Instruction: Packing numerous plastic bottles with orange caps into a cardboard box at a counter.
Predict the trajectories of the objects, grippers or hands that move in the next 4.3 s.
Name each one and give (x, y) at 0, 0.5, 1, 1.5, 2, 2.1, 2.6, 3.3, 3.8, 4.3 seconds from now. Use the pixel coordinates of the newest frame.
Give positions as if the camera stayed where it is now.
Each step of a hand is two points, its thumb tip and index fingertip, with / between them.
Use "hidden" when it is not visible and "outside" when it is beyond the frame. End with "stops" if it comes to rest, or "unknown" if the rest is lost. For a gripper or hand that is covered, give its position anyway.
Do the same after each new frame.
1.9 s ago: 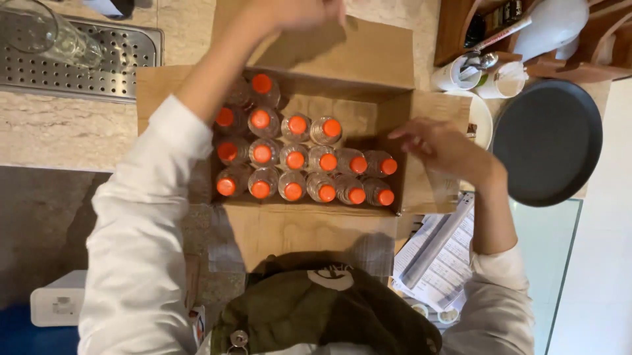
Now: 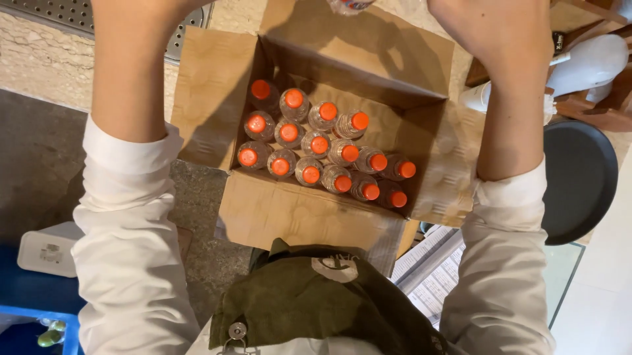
clear bottle with orange cap: (323, 115) (323, 115) (323, 115) (323, 115) (323, 115) (323, 115) (323, 115) (323, 115) (340, 114) outside
clear bottle with orange cap: (352, 124) (352, 124) (352, 124) hidden hidden hidden hidden (358, 132) (387, 128) outside

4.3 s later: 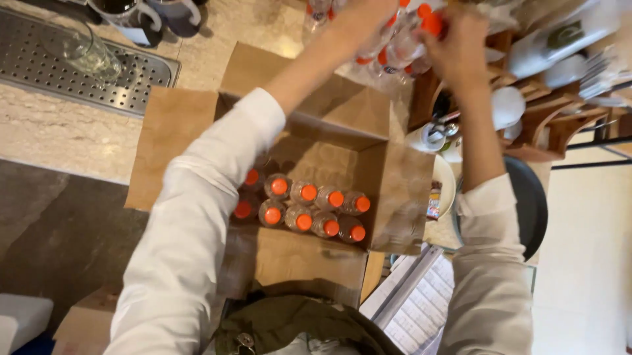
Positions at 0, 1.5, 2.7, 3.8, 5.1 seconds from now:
clear bottle with orange cap: (407, 45) hidden hidden (393, 44) (393, 44)
clear bottle with orange cap: (249, 151) (249, 151) (368, 28) (349, 34) hidden
left hand: (376, 16)/(383, 19) (329, 60)/(332, 72) (338, 13)/(342, 2) (322, 20)/outside (330, 212)/(341, 201)
right hand: (411, 32)/(438, 27) (377, 102)/(375, 106) (375, 3)/(396, 2) (359, 27)/(364, 8) (367, 217)/(364, 202)

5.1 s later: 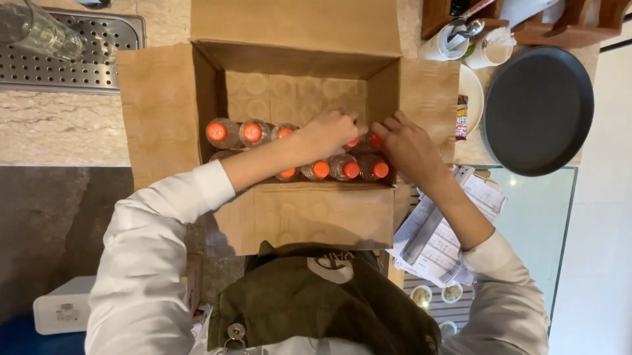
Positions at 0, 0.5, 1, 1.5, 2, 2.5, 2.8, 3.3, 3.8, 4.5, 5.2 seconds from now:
clear bottle with orange cap: (348, 138) (370, 60) outside outside outside hidden hidden hidden hidden outside outside
clear bottle with orange cap: (373, 138) (424, 86) outside outside outside hidden hidden hidden hidden outside outside
clear bottle with orange cap: (284, 134) (284, 134) (284, 134) (284, 134) (284, 134) (284, 134) (286, 129) (292, 97) outside outside hidden
clear bottle with orange cap: (316, 136) (316, 136) (316, 136) (316, 136) (316, 136) (316, 136) (314, 130) (347, 91) outside outside hidden
left hand: (343, 148)/(353, 133) (384, 50)/(379, 44) outside outside outside outside (295, 142)/(292, 118) (283, 99)/(287, 83) outside outside outside
right hand: (383, 145)/(378, 130) (444, 74)/(465, 59) outside outside outside outside (324, 148)/(321, 125) (363, 94)/(363, 62) outside outside outside

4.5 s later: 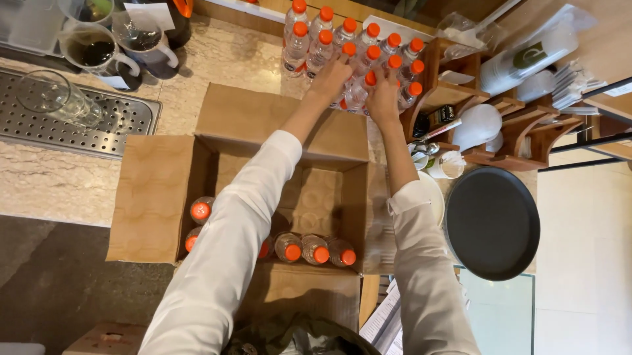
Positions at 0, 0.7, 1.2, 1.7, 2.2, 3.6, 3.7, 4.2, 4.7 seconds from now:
clear bottle with orange cap: (203, 209) (203, 209) (210, 217) (251, 140) (290, 66) hidden hidden hidden hidden
clear bottle with orange cap: (234, 224) (234, 224) (236, 218) (307, 138) (328, 76) hidden hidden hidden hidden
left hand: (334, 76)/(354, 64) (302, 127)/(293, 127) (215, 212)/(213, 203) unknown
right hand: (373, 85)/(373, 65) (349, 122)/(354, 123) (232, 228)/(233, 212) (321, 120)/(342, 125) (333, 59)/(341, 45) (340, 146)/(339, 149) (341, 224)/(341, 213) (386, 243)/(397, 233) (362, 227)/(366, 234)

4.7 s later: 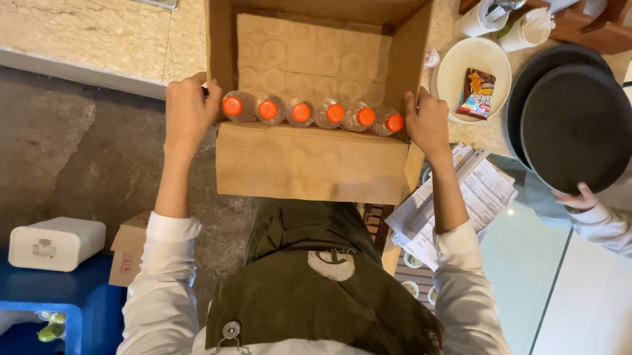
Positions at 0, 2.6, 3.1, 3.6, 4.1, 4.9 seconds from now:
open cardboard box: (314, 64) (254, 81) (263, 90) (269, 75) (295, 56) (304, 39)
clear bottle with orange cap: (387, 121) outside outside outside outside outside
clear bottle with orange cap: (358, 117) (334, 6) (332, 23) outside outside outside
left hand: (214, 83)/(211, 92) (337, 18)/outside (314, 20)/(334, 2) outside outside outside
right hand: (408, 92)/(411, 104) outside (391, 12)/(395, 56) outside/(419, 25) (450, 1)/(458, 6) outside

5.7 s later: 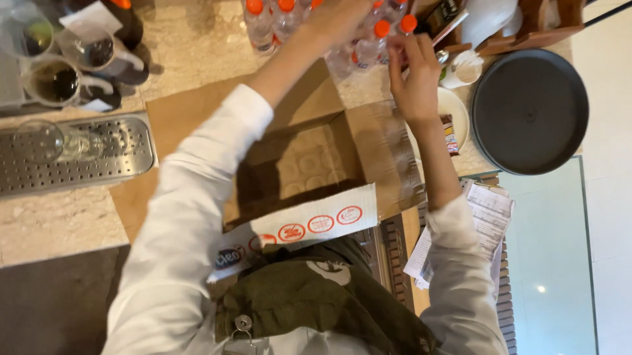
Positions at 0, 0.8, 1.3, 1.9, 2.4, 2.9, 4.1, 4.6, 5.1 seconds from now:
open cardboard box: (281, 173) (269, 186) (269, 181) (263, 183) (272, 177) (270, 171) (267, 172) (275, 178) (269, 180)
clear bottle with orange cap: (281, 269) (281, 269) (281, 269) (281, 179) (314, 111) (353, 29) hidden hidden hidden
left hand: (366, 36)/(375, 5) (278, 318)/(264, 269) (247, 293)/(259, 280) (247, 299)/(259, 285) (225, 323)/(271, 280) (253, 308)/(276, 268) (283, 273)/(263, 249) (279, 256)/(264, 247) (253, 256)/(251, 248)
right hand: (390, 54)/(387, 45) (344, 258)/(348, 259) (321, 268)/(321, 238) (264, 166)/(265, 157) unknown

